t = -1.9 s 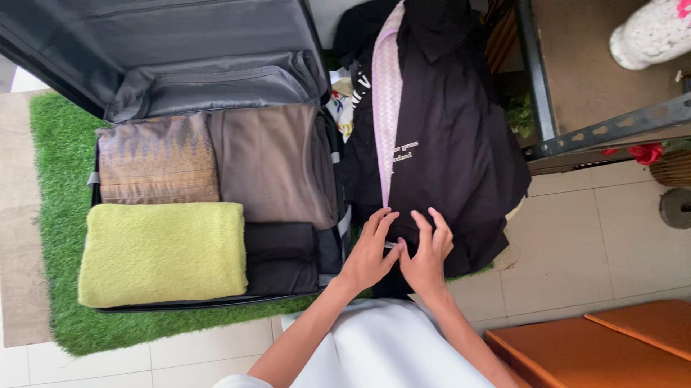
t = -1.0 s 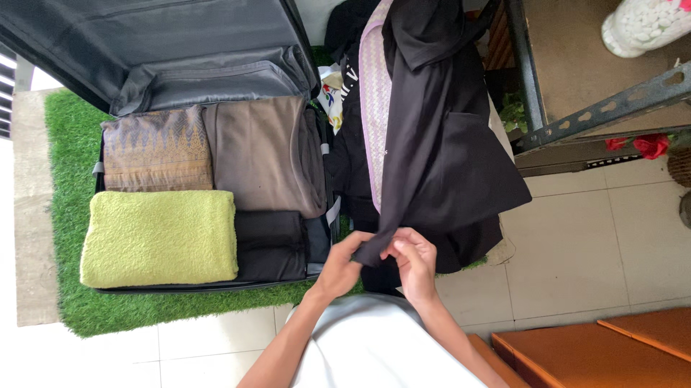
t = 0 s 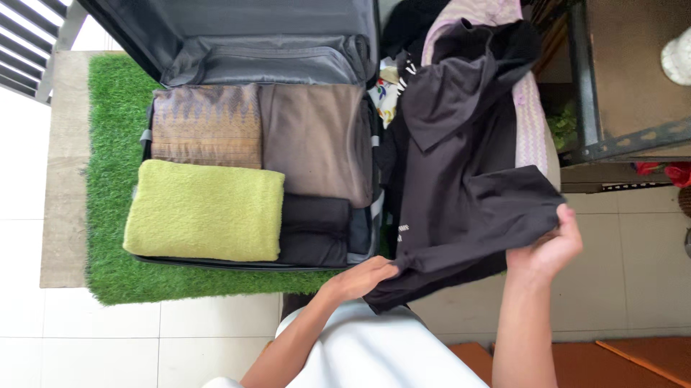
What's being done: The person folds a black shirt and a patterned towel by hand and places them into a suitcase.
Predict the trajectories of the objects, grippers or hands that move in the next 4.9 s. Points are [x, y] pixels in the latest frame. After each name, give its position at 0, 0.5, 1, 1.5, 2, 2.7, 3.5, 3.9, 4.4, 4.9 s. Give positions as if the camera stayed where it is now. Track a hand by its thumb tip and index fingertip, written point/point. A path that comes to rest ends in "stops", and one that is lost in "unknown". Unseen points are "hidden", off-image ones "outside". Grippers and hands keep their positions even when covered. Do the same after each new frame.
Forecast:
black T-shirt: [459, 178] [331, 205] [236, 185] [259, 186] [236, 176] [211, 171] [209, 193] [256, 186] [239, 195] [235, 191]
left hand: [397, 272]/[390, 276] [258, 237]/[301, 240] [131, 233]/[156, 218] [157, 192]/[162, 192] [126, 158]/[131, 152] [179, 278]/[157, 278] [118, 274]/[140, 265] [177, 271]/[194, 264] [132, 266]/[136, 265] [223, 313]/[206, 295]
right hand: [565, 207]/[553, 192] [341, 79]/[349, 90] [208, 167]/[201, 149] [203, 143]/[204, 117] [177, 70]/[176, 67] [127, 214]/[147, 205] [89, 185]/[91, 172] [181, 211]/[173, 205] [262, 274]/[267, 254] [285, 292]/[286, 279]

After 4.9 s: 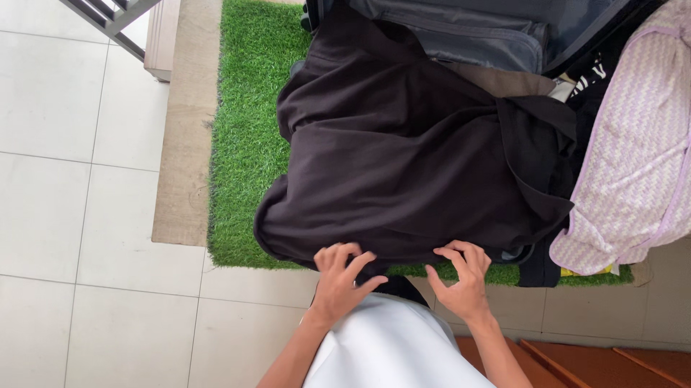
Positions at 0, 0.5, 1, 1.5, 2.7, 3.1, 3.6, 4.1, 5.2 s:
black T-shirt: [405, 156] [411, 167] [414, 176] [423, 178] [421, 156] [436, 151] [458, 136] [447, 137] [427, 164]
left hand: [381, 278]/[368, 258] [378, 276]/[373, 273] [363, 293]/[364, 290] [385, 280]/[384, 284] [455, 88]/[456, 83] [431, 72]/[442, 63] [410, 13]/[411, 6] [412, 37]/[427, 16] [377, 263]/[391, 263]
right hand: [430, 266]/[437, 253] [474, 272]/[477, 268] [516, 243]/[503, 219] [548, 295]/[560, 297] [612, 166]/[606, 167] [583, 120]/[593, 104] [636, 88]/[640, 86] [597, 83]/[630, 63] [581, 261]/[589, 268]

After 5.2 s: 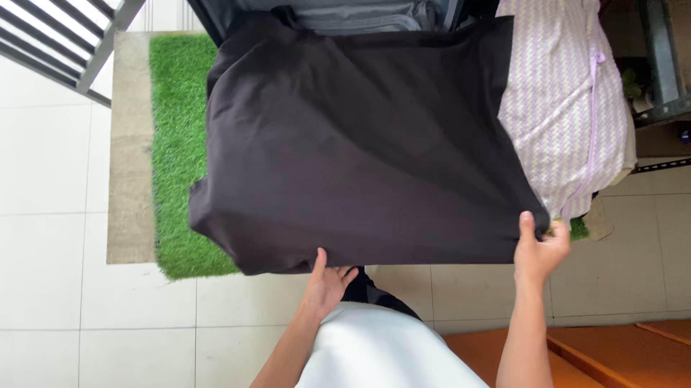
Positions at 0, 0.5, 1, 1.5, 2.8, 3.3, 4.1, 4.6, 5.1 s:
black T-shirt: [356, 151] [353, 156] [344, 160] [345, 166] [358, 164] [366, 178] [374, 171] [377, 138] [367, 100]
left hand: [323, 249]/[344, 250] [317, 270]/[336, 282] [301, 289]/[292, 276] [220, 236]/[228, 227] [339, 261]/[357, 254] [304, 281]/[316, 262] [257, 300]/[257, 278] [227, 220]/[234, 205] [236, 110]/[246, 114]
right hand: [524, 216]/[536, 223] [393, 274]/[382, 278] [329, 306]/[326, 292] [318, 296]/[321, 302] [429, 249]/[421, 238] [490, 260]/[479, 249] [524, 245]/[518, 248] [555, 192]/[558, 214] [549, 128]/[534, 139]

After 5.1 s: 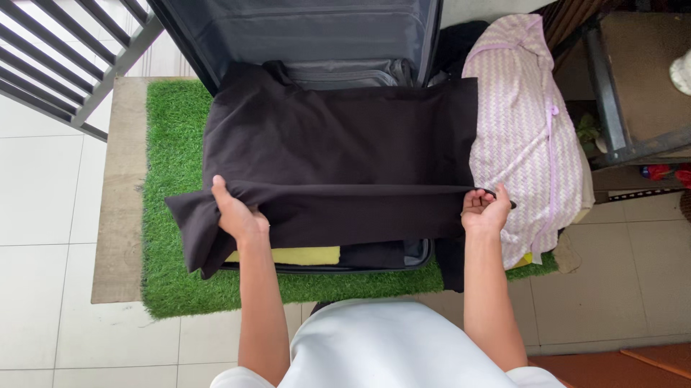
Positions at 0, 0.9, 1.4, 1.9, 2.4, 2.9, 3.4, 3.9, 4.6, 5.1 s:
black T-shirt: [335, 167] [330, 164] [355, 157] [360, 154] [360, 154] [354, 163] [348, 166] [344, 169] stops
left hand: [216, 178]/[227, 177] [319, 182]/[317, 173] [412, 178]/[408, 164] [425, 186]/[420, 179] [451, 240]/[448, 251] [465, 218]/[470, 223] [468, 217]/[475, 222] [479, 251]/[479, 268] [237, 239]/[235, 231] [219, 217]/[219, 217]
right hand: [506, 183]/[493, 192] [441, 196]/[445, 180] [474, 182]/[488, 168] [472, 214]/[490, 198] [455, 236]/[454, 229] [497, 235]/[496, 225] [501, 226]/[506, 219] [484, 238]/[489, 233] [389, 202]/[390, 198] [278, 184]/[290, 164]

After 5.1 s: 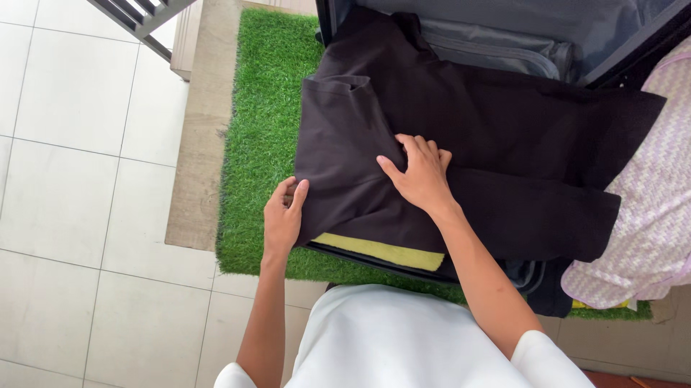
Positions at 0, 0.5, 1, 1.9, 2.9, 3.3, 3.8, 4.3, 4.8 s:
black T-shirt: [448, 162] [456, 155] [435, 155] [446, 159] [444, 155] [443, 155] [432, 158] [447, 165] [444, 149]
left hand: [303, 183]/[298, 179] [311, 125]/[307, 126] [269, 187]/[274, 199] [338, 91]/[326, 80] [289, 143]/[297, 160] [300, 174]/[304, 146] [342, 166]/[336, 143] [343, 159]/[338, 137] [436, 176]/[444, 150]
right hand: [379, 162]/[395, 139] [411, 106]/[415, 109] [389, 179]/[404, 142] [408, 96]/[419, 85] [372, 194]/[374, 199] [374, 215]/[375, 203] [344, 206]/[348, 167] [459, 206]/[478, 174] [522, 226]/[541, 194]

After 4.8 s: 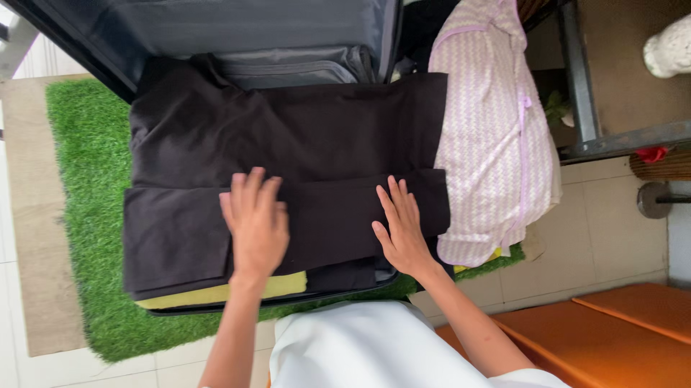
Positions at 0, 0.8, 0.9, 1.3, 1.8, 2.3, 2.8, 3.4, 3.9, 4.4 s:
black T-shirt: [286, 181] [286, 181] [286, 181] [296, 181] [302, 185] [306, 204] [309, 202] [319, 206] [309, 216] [310, 220]
left hand: [279, 208]/[275, 182] [334, 108]/[333, 86] [331, 108]/[334, 82] [310, 101]/[307, 89] [228, 123]/[224, 116] [267, 235]/[268, 224] [338, 181]/[330, 167] [328, 185]/[326, 179] [167, 251]/[181, 225] [176, 261]/[204, 240]
right hand: [375, 223]/[382, 188] [430, 127]/[438, 91] [429, 120]/[442, 78] [436, 92]/[443, 85] [466, 113]/[475, 107] [459, 213]/[449, 210] [429, 169]/[430, 153] [479, 144]/[486, 144] [312, 180]/[315, 174] [205, 299]/[190, 286]

